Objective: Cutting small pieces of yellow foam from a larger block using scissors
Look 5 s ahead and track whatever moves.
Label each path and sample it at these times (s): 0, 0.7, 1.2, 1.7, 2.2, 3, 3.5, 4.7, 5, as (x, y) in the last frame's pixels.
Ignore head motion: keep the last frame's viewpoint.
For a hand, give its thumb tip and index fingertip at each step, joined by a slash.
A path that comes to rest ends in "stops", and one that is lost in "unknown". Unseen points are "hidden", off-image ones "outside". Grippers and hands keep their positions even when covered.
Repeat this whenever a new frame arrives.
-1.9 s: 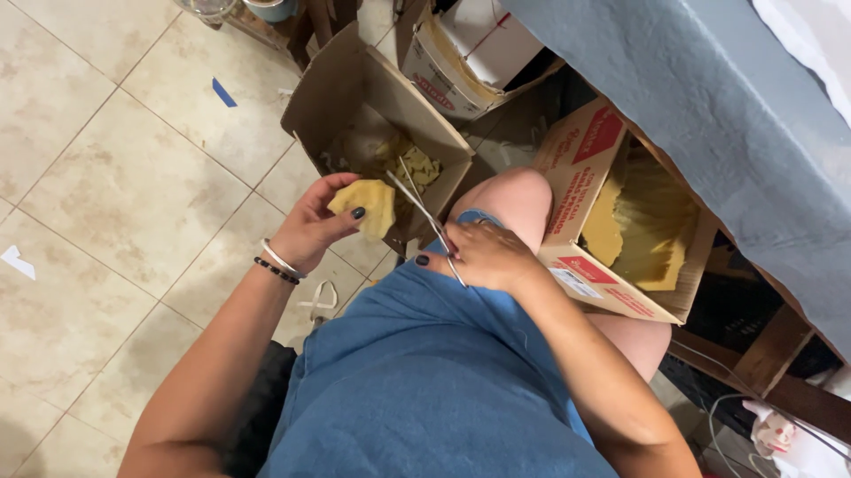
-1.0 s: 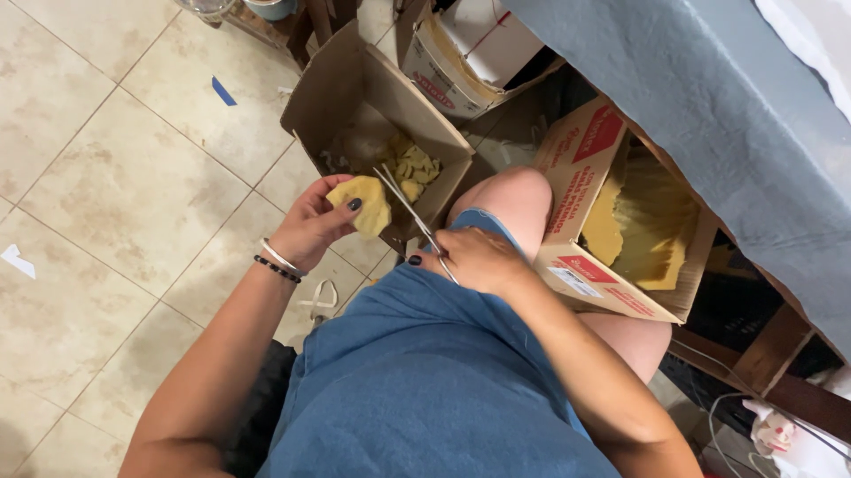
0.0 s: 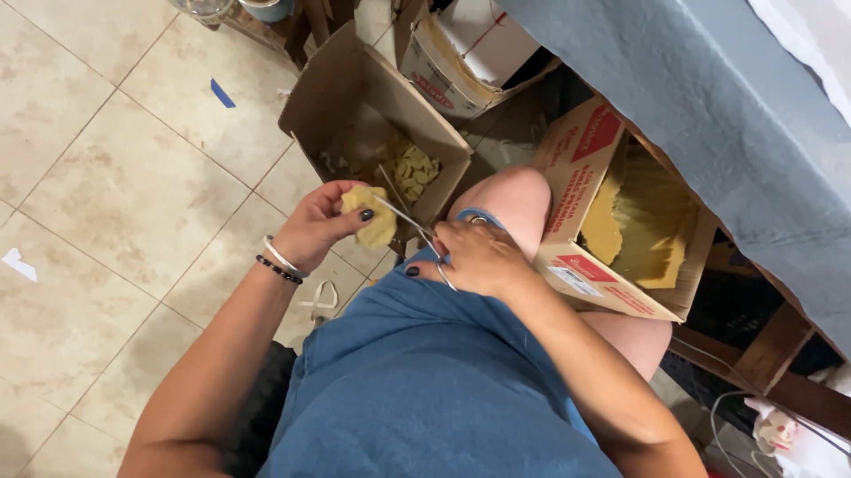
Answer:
metal scissors: (420, 231) (415, 222) (415, 232) (412, 238) (400, 233) (403, 233) (410, 235) (408, 232) (414, 236)
left hand: (373, 213)/(367, 183) (372, 209)/(357, 179) (368, 220)/(369, 176) (383, 222)/(376, 189) (376, 218)/(373, 199) (380, 218)/(378, 205) (397, 236)/(377, 187) (369, 213)/(367, 190) (374, 215)/(372, 195)
right hand: (408, 263)/(448, 259) (427, 255)/(439, 259) (422, 267)/(442, 254) (411, 278)/(438, 261) (393, 256)/(421, 270) (393, 249)/(420, 268) (400, 270)/(437, 265) (407, 256)/(436, 269) (416, 273)/(440, 261)

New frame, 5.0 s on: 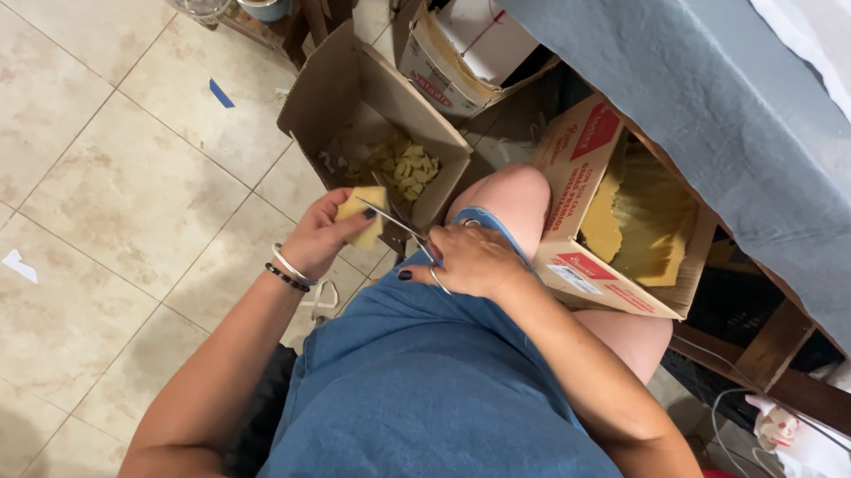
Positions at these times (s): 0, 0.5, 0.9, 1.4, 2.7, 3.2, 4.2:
yellow foam chunk: (363, 215) (366, 222) (354, 208) (368, 213) (364, 205) (373, 196) (376, 202)
left hand: (373, 214)/(371, 194) (378, 220)/(375, 206) (368, 215)/(361, 194) (382, 223)/(375, 209) (365, 211)/(358, 189) (366, 207)/(351, 183) (375, 211)/(360, 193)
right hand: (416, 272)/(440, 260) (398, 256)/(433, 267) (411, 270)/(439, 260) (399, 261)/(437, 267) (427, 250)/(443, 267) (402, 268)/(437, 267) (404, 253)/(436, 266)

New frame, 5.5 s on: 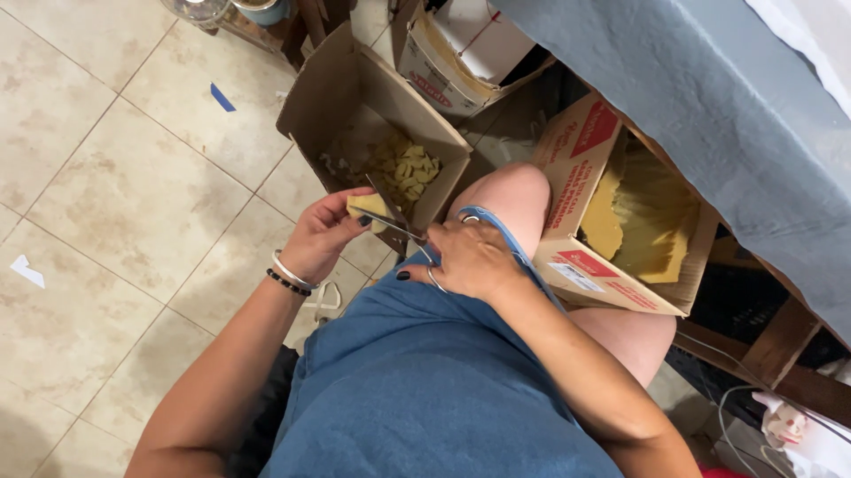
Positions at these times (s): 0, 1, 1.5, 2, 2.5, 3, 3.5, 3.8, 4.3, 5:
yellow foam chunk: (368, 210) (357, 202) (364, 192) (370, 201) (348, 194) (375, 204) (363, 193) (374, 205) (360, 195) (357, 205)
left hand: (370, 221)/(368, 184) (358, 209)/(339, 186) (368, 207)/(347, 177) (373, 214)/(353, 190) (350, 202)/(339, 177) (375, 213)/(362, 189) (356, 200)/(349, 181) (375, 212)/(362, 194) (357, 204)/(347, 183) (356, 209)/(348, 190)
right hand: (403, 276)/(441, 255) (397, 255)/(427, 262) (420, 272)/(441, 259) (398, 251)/(428, 267) (414, 254)/(439, 264) (394, 251)/(429, 266) (401, 261)/(438, 267) (395, 256)/(431, 268) (414, 266)/(439, 268) (411, 259)/(423, 268)

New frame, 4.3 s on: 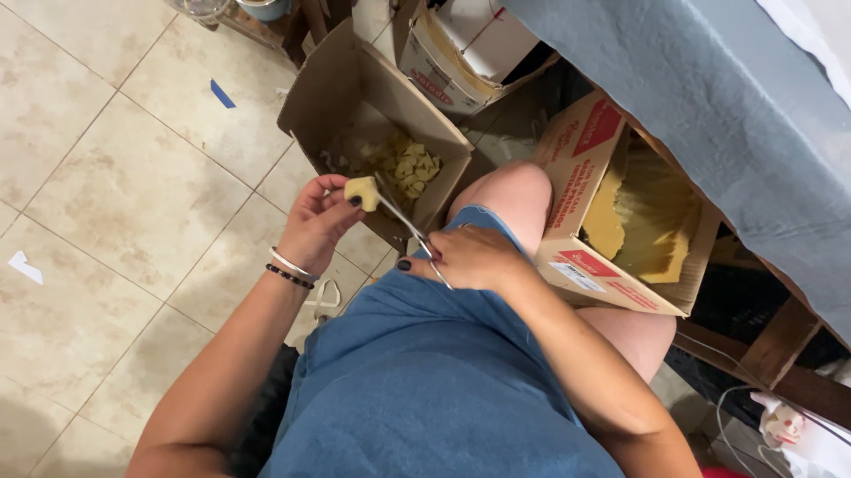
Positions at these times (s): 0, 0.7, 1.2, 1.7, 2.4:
yellow foam chunk: (362, 193) (358, 203) (378, 206) stops
left hand: (359, 202)/(349, 180) (358, 207)/(350, 188) (372, 214)/(355, 202) (370, 211)/(361, 196) (363, 211)/(340, 199)
right hand: (416, 265)/(441, 267) (413, 257)/(425, 267) (399, 276)/(434, 271) (403, 254)/(422, 270) (402, 262)/(424, 268)

